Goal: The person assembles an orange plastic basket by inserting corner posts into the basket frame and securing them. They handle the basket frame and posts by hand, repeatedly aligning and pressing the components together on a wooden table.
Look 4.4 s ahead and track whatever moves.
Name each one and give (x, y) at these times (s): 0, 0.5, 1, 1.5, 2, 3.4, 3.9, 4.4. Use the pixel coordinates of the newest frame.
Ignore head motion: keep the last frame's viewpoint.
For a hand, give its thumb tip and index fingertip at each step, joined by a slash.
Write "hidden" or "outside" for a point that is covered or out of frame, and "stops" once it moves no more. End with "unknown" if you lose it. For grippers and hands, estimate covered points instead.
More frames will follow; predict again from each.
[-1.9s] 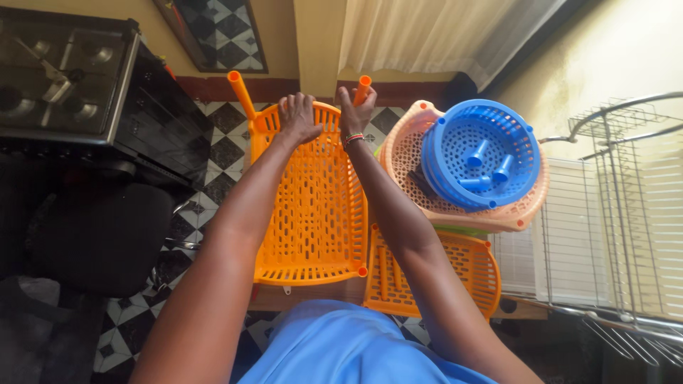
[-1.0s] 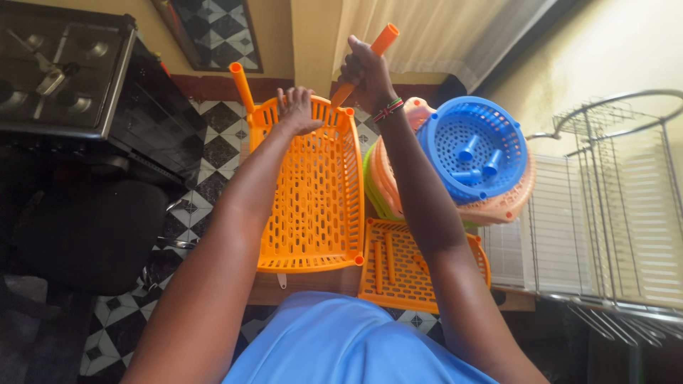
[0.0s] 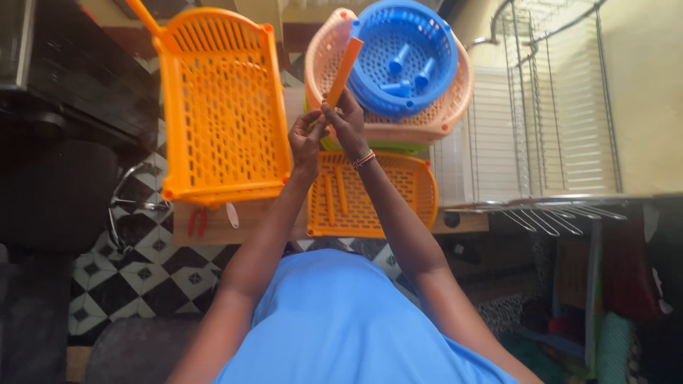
orange plastic corner post: (344, 73) (372, 173) (372, 196) (375, 185) stops
orange plastic corner post: (142, 14) (142, 14) (142, 14) (142, 14) (142, 14) (142, 14) (151, 13) outside
left hand: (322, 119)/(319, 113) (348, 179)/(345, 175) (382, 215)/(381, 206) (375, 211)/(372, 200) (331, 178)/(332, 165) (111, 32)/(92, 14) (137, 41)/(123, 29) (129, 41)/(109, 22)
right hand: (329, 104)/(336, 81) (409, 177)/(413, 164) (384, 211)/(383, 208) (384, 208)/(383, 199) (339, 171)/(335, 162) (113, 30)/(111, 10) outside/(94, 1) outside

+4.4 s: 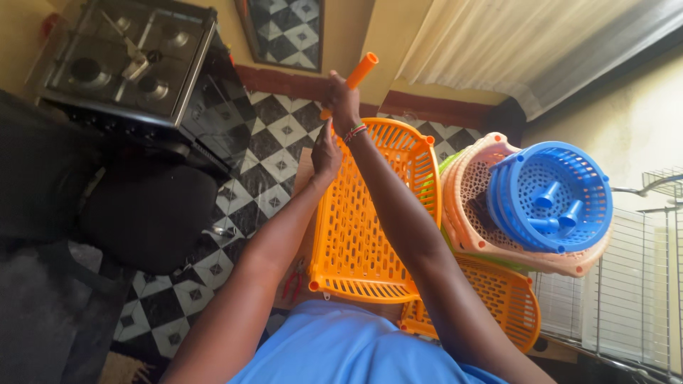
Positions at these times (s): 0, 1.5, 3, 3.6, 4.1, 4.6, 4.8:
orange perforated plastic basket: (374, 211) (374, 211) (374, 211) (374, 211) (374, 211) (385, 207) (390, 212)
orange plastic corner post: (350, 85) (498, 244) (455, 295) stops
left hand: (336, 135)/(329, 117) (569, 337)/(559, 320) (517, 359)/(512, 344) (461, 332)/(462, 319) (335, 269)/(322, 248) (330, 267)/(328, 263) (333, 266)/(329, 259)
right hand: (332, 72)/(335, 84) (574, 342)/(573, 321) (523, 352)/(522, 342) (488, 331)/(485, 323) (372, 287)/(371, 281) (365, 276)/(369, 282) (368, 274)/(373, 285)

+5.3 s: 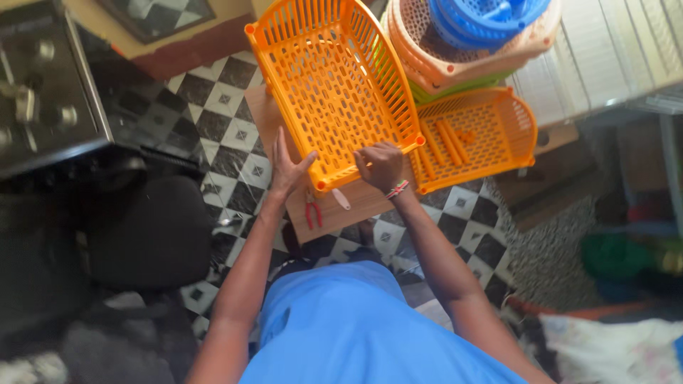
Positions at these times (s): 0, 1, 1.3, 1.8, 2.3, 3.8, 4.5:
orange perforated plastic basket: (333, 94) (180, 191) (180, 191) (180, 191) (219, 191) (272, 182) (310, 116)
left hand: (313, 154)/(285, 129) (240, 175)/(242, 153) (195, 196)/(204, 171) (183, 226)/(180, 199) (261, 271)/(267, 256) (244, 202)/(248, 183) (234, 94)/(235, 73)
right hand: (356, 150)/(363, 158) (240, 211)/(246, 184) (201, 221)/(214, 205) (200, 272)/(222, 266) (264, 250)/(288, 237) (297, 207)/(318, 194) (262, 96)/(260, 96)

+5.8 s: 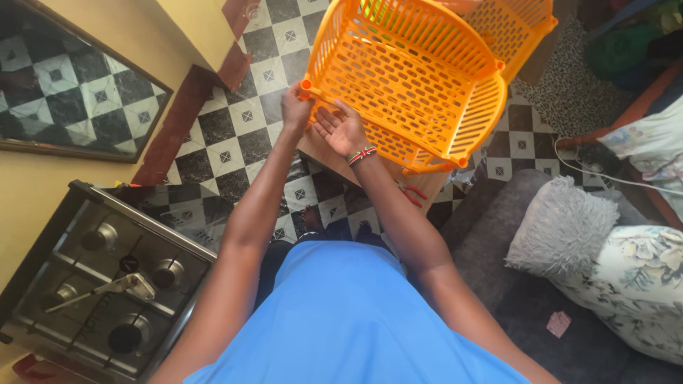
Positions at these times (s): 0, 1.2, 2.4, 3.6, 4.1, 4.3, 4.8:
orange perforated plastic basket: (403, 83) (361, 8) (361, 8) (361, 8) (361, 8) (377, 19) (424, 12)
left hand: (311, 95)/(310, 79) (503, 73)/(509, 52) outside outside outside outside outside
right hand: (341, 100)/(332, 103) (568, 78)/(567, 65) outside outside outside outside outside

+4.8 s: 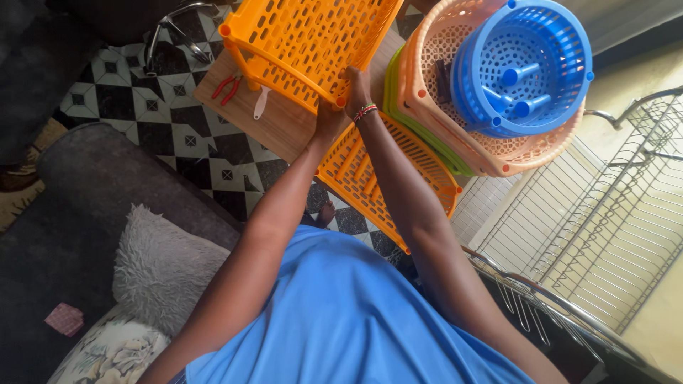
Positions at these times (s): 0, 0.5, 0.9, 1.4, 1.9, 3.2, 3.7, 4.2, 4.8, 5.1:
orange perforated plastic basket: (312, 37) (315, 32) (322, 28) (319, 13) (329, 9) outside outside (334, 10) (340, 7) (338, 2)
left hand: (351, 95)/(343, 76) (352, 100)/(349, 80) (352, 108)/(349, 84) (265, 75)/(267, 73) (247, 26)/(230, 19) outside outside outside outside outside
right hand: (345, 74)/(346, 58) (352, 61)/(349, 57) (354, 67)/(351, 59) (356, 48)/(386, 27) (370, 31)/(375, 24) (409, 20)/(398, 16) (420, 10)/outside outside outside outside

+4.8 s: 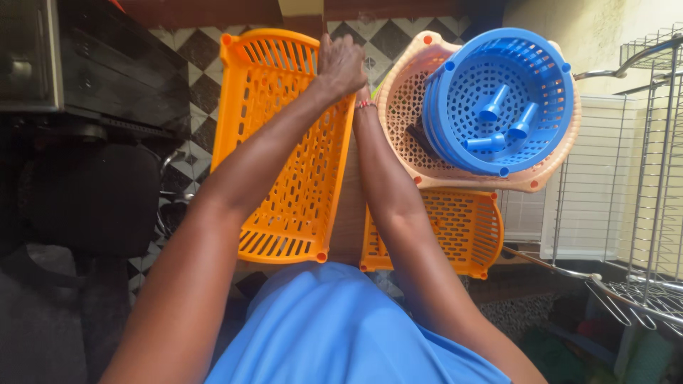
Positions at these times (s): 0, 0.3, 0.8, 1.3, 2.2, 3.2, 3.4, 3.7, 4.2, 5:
orange perforated plastic basket: (286, 149) (283, 154) (283, 154) (297, 177) (314, 184) (321, 201) (298, 217) (280, 207) (322, 228) (433, 260)
left hand: (359, 72)/(359, 63) (343, 67)/(353, 53) (210, 140)/(196, 117) (227, 225)/(227, 212) (245, 250)/(255, 231) (241, 300)/(244, 252) (233, 284)/(235, 245) (240, 276)/(237, 247) (319, 305)/(300, 280) (382, 327)/(361, 315)
right hand: (355, 51)/(336, 46) (360, 77)/(338, 70) (370, 123)/(341, 114) (347, 242)/(339, 214) (355, 252)/(346, 244) (373, 288)/(365, 268) (379, 295)/(368, 273) (418, 302)/(413, 260) (408, 313)/(417, 286) (519, 326)/(527, 308)

